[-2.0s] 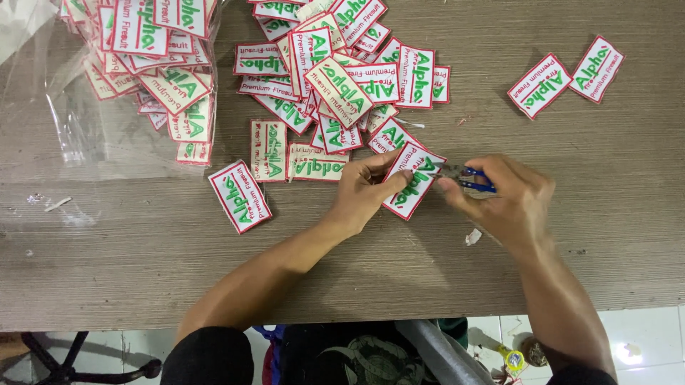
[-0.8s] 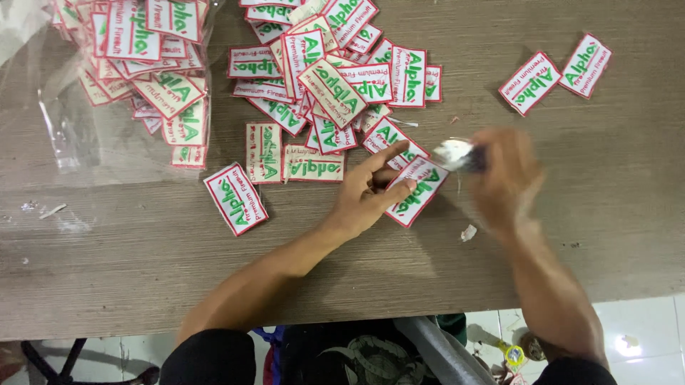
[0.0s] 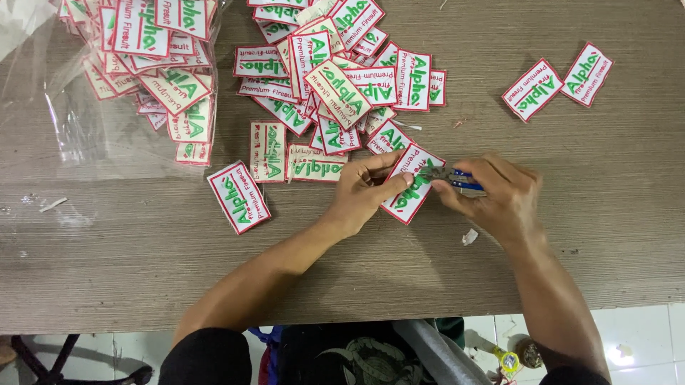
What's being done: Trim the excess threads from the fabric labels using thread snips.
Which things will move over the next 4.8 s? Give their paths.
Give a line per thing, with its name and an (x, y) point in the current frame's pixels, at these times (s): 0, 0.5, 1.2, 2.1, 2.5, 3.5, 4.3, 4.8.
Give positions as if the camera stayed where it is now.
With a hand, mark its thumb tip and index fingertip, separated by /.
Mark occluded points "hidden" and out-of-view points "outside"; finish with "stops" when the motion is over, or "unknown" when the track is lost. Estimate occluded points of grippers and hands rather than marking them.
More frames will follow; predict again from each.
blue thread snips: (453, 178) (472, 172) (470, 167) (445, 168) (455, 166) (452, 174) (453, 178) (464, 176)
white red-bordered Alpha label: (411, 183) (412, 183) (414, 184) (418, 173) (419, 169) (413, 174) (414, 181) (421, 187)
left hand: (417, 179)/(411, 154) (417, 180)/(411, 152) (417, 178)/(413, 155) (409, 171)/(403, 160) (419, 167)/(414, 156) (410, 169)/(410, 163) (418, 177)/(417, 171) (428, 180)/(427, 170)
right hand: (436, 177)/(459, 170) (450, 171)/(471, 168) (443, 175)/(449, 159) (446, 171)/(454, 155) (445, 169)/(466, 156) (439, 175)/(459, 162) (434, 174)/(453, 168) (448, 177)/(467, 164)

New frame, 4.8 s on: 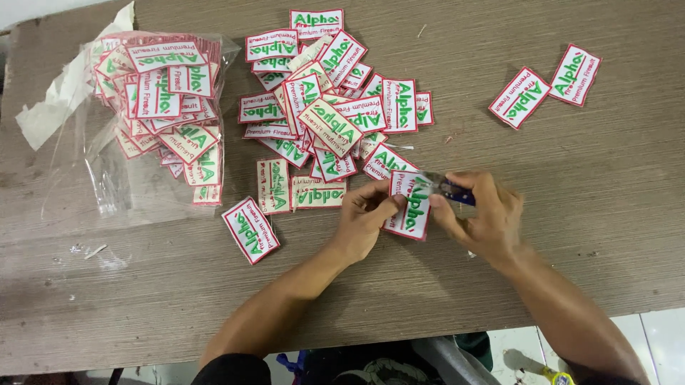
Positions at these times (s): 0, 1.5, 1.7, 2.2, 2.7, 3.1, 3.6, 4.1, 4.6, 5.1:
blue thread snips: (452, 190) (462, 178) (462, 174) (452, 184) (432, 186) (455, 184) (421, 203) (442, 188) (423, 191) (456, 179)
white red-bordered Alpha label: (410, 205) (427, 204) (425, 199) (416, 182) (409, 175) (412, 181) (415, 180) (411, 175) stops
left hand: (415, 198)/(414, 188) (423, 214)/(416, 193) (419, 208)/(414, 198) (403, 182)/(403, 180) (397, 186)/(392, 169) (399, 181)/(400, 171) (402, 193)/(397, 174) (397, 182)/(395, 171) (388, 183)/(385, 170) (390, 182)/(390, 173)
right hand: (436, 193)/(453, 178) (443, 174)/(444, 183) (443, 171)/(441, 180) (446, 186)/(448, 177) (424, 187)/(439, 179) (429, 193)/(447, 172) (426, 202)/(420, 187) (436, 195)/(439, 182) (416, 193)/(434, 187) (448, 184)/(459, 168)

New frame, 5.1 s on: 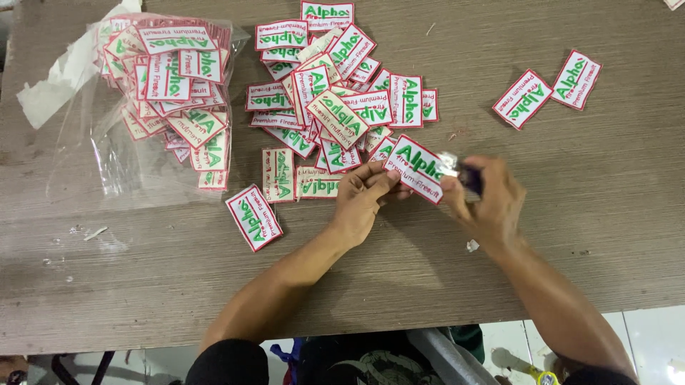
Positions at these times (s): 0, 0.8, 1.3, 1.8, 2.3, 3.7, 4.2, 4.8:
blue thread snips: (461, 173) (429, 186) (433, 180) (442, 189) (460, 181) (441, 185) (454, 182) (451, 190)
white red-bordered Alpha label: (417, 169) (416, 169) (411, 169) (416, 171) (417, 171) (407, 179) stops
left hand: (396, 174)/(396, 166) (402, 179)/(399, 172) (396, 179)/(398, 173) (403, 179)/(402, 175) (400, 179)/(401, 173) (399, 184)/(391, 168) (412, 192)/(401, 160) (411, 190)/(399, 157)
right hand: (454, 177)/(464, 163) (420, 192)/(442, 175) (426, 185)/(442, 175) (428, 191)/(444, 182) (442, 179)/(457, 176) (427, 182)/(448, 176) (436, 179)/(447, 180) (433, 185)/(447, 185)

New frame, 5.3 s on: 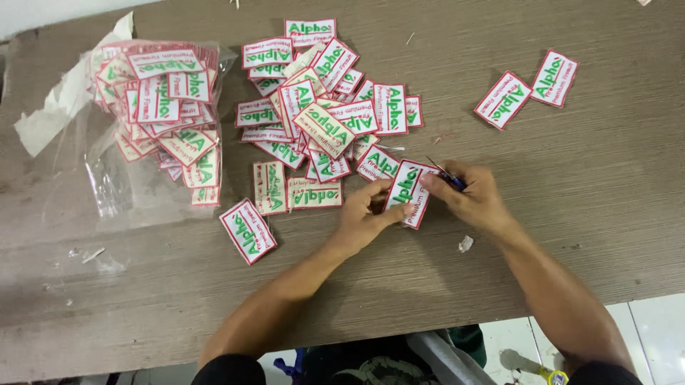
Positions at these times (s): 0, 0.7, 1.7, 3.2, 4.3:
blue thread snips: (449, 176) (433, 175) (421, 182) (586, 115) (489, 153)
white red-bordered Alpha label: (411, 194) (401, 202) (388, 207) (544, 111) (544, 111)
left hand: (416, 211)/(407, 185) (401, 194)/(398, 181) (396, 189)/(394, 198) (429, 222)/(424, 203) (376, 189)/(373, 191)
right hand: (427, 179)/(434, 187) (425, 185)/(438, 165) (416, 185)/(429, 174) (572, 97)/(605, 88) (477, 135)/(474, 123)

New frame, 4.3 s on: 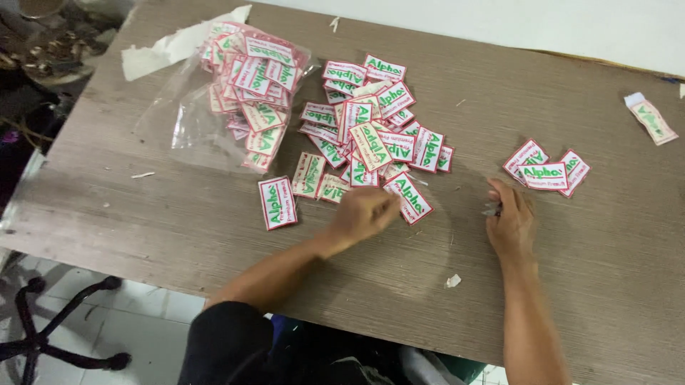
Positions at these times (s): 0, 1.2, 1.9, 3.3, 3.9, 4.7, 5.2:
blue thread snips: (496, 210) (455, 200) (462, 216) (438, 298) (431, 244) hidden hidden
white red-bordered Alpha label: hidden (409, 169) (427, 184) (399, 280) (396, 234) (401, 201) (401, 201)
left hand: (398, 204)/(394, 205) (401, 180)/(404, 181) (407, 210)/(405, 205) (383, 292)/(363, 309) (397, 251)/(383, 258) unknown
right hand: (490, 192)/(491, 181) (433, 190)/(427, 191) (439, 200)/(440, 199) (420, 286)/(418, 278) (415, 234)/(413, 228) unknown

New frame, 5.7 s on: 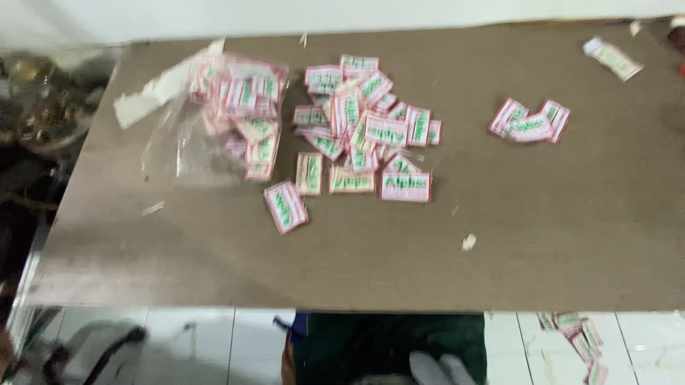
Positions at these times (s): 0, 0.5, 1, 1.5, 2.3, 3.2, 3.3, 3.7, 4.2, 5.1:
blue thread snips: hidden (524, 322) (437, 245) (427, 333) (407, 344) outside (410, 379) (403, 371) (402, 373) (417, 380)
white red-bordered Alpha label: (406, 186) (406, 186) (395, 243) (375, 336) (370, 346) (375, 367) (377, 352) (372, 359) (372, 357) (372, 369)
white red-bordered Alpha label: (401, 166) (401, 166) (406, 217) (412, 230) stops
left hand: (306, 380)/(303, 373) (368, 294)/(376, 289) (384, 314)/(377, 285) (379, 344)/(369, 366) (369, 342)/(366, 347) (370, 363)/(367, 343) (371, 353)/(363, 321) (368, 360)/(353, 318) (368, 357)/(353, 313) (371, 363)/(366, 329)
right hand: (502, 362)/(490, 374) (507, 284)/(516, 318) (413, 244)/(423, 240) (396, 321)/(400, 322) (393, 337)/(408, 334) (394, 381)/(414, 380) (392, 372)/(412, 371) (385, 365)/(408, 366) (382, 363)/(403, 365) (395, 366)/(415, 366)

